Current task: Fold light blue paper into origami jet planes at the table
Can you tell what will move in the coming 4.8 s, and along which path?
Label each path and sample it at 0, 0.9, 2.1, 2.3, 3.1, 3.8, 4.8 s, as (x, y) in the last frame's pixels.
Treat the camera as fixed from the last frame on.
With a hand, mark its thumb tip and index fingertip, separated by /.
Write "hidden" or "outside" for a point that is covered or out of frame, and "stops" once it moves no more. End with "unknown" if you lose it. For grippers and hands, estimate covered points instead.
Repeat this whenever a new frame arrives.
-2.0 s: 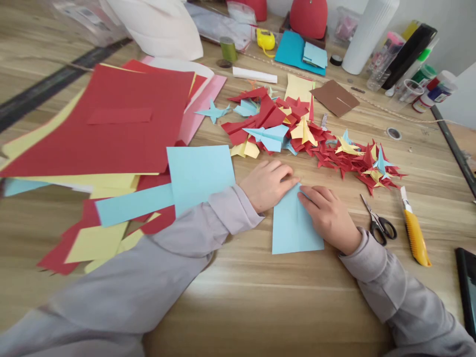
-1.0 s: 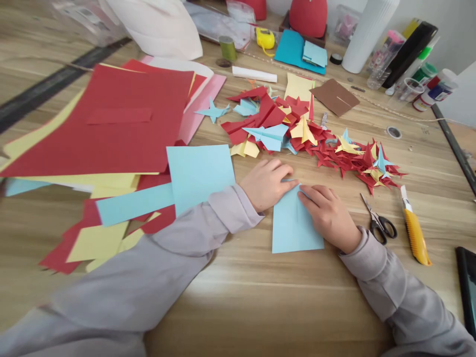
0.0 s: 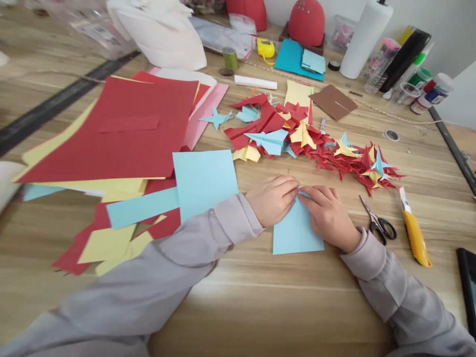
left hand: (297, 201)/(302, 192) (292, 209)/(302, 201) (294, 206)/(301, 202) (294, 207)/(301, 201) (301, 213)/(306, 191) (305, 210)/(298, 187) (304, 211)/(299, 187)
right hand: (310, 205)/(297, 199) (315, 206)/(298, 193) (299, 208)/(301, 190) (301, 207)/(305, 198) (309, 206)/(305, 197) (308, 208)/(304, 204) (308, 204)/(307, 198)

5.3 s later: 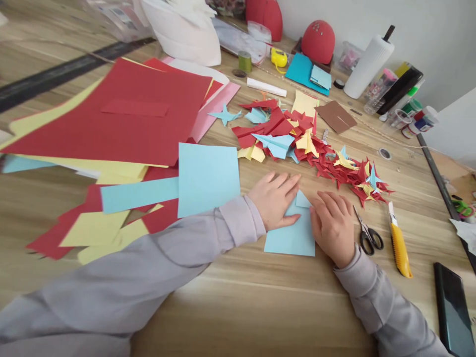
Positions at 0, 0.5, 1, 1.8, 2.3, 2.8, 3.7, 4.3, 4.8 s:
left hand: (299, 215)/(301, 187) (298, 209)/(299, 186) (293, 196)/(289, 185) (296, 206)/(302, 205) (295, 212)/(304, 213) (295, 202)/(305, 198) (297, 209)/(304, 207) stops
right hand: (313, 211)/(310, 203) (305, 214)/(298, 208) (306, 209)/(304, 205) (307, 205)/(302, 198) (310, 202)/(303, 197) (309, 203)/(303, 189) unknown

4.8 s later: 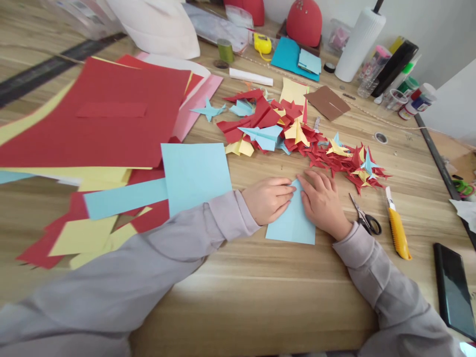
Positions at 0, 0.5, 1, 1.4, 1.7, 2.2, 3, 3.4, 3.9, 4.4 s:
left hand: (292, 201)/(297, 197) (293, 201)/(297, 199) (292, 201)/(296, 197) (291, 201)/(296, 197) (292, 202)/(295, 196) (291, 202)/(295, 195) (291, 202)/(295, 195) (292, 199)/(282, 201) (291, 194)/(279, 201) (289, 193)/(277, 201)

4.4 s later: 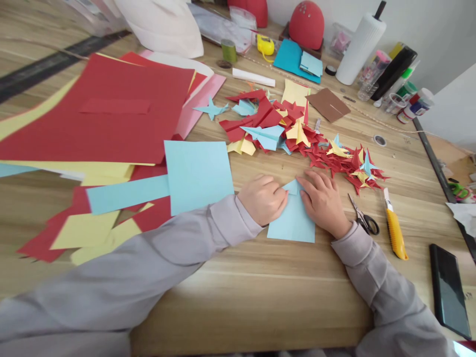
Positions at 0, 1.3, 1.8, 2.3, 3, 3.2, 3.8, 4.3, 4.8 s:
partly folded light blue paper: (292, 212) (293, 212) (295, 212) (309, 207) (316, 202) (316, 202) (316, 203) (315, 204) (300, 202)
left hand: (290, 192)/(278, 200) (290, 194)/(291, 188) (287, 196)/(280, 199) (293, 211)/(287, 211) (296, 214)/(290, 214) (296, 215)/(291, 213) (296, 219)/(288, 215) (298, 217)/(285, 218) (289, 191)/(286, 190)
right hand: (303, 192)/(297, 178) (302, 192)/(297, 179) (304, 191)/(297, 179) (308, 186)/(301, 180) (298, 198)/(293, 190) (298, 195)/(293, 187) (297, 191)/(293, 181) (301, 187)/(293, 178) (308, 190)/(301, 181)

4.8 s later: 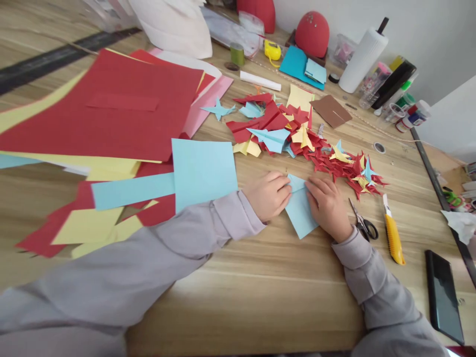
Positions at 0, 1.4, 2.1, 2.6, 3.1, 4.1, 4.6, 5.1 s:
partly folded light blue paper: (302, 205) (293, 211) stops
left hand: (293, 194)/(289, 193) (288, 195)/(295, 188) (287, 194)/(294, 185) (287, 195)/(296, 184) stops
right hand: (310, 193)/(304, 184) (306, 200)/(294, 192) (304, 198)/(295, 195) (303, 198)/(295, 196) (302, 198)/(295, 196) (302, 197)/(297, 194) (303, 197)/(296, 195) (297, 201)/(295, 196)

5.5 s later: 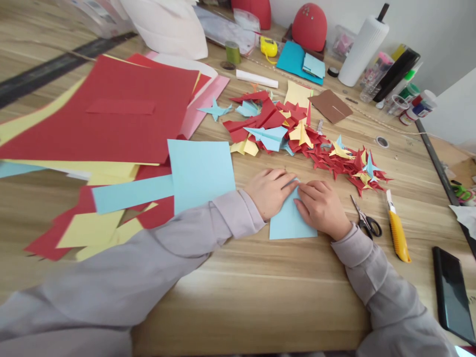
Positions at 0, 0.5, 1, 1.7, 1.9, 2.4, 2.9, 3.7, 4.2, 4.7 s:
right hand: (296, 201)/(294, 195) (295, 201)/(294, 195) (295, 201)/(295, 195) (295, 200)/(294, 194) (295, 201)/(294, 194) (295, 200)/(295, 190) (294, 202)/(294, 193) (305, 213)/(307, 210) (305, 213)/(307, 209) (304, 190)/(315, 196)

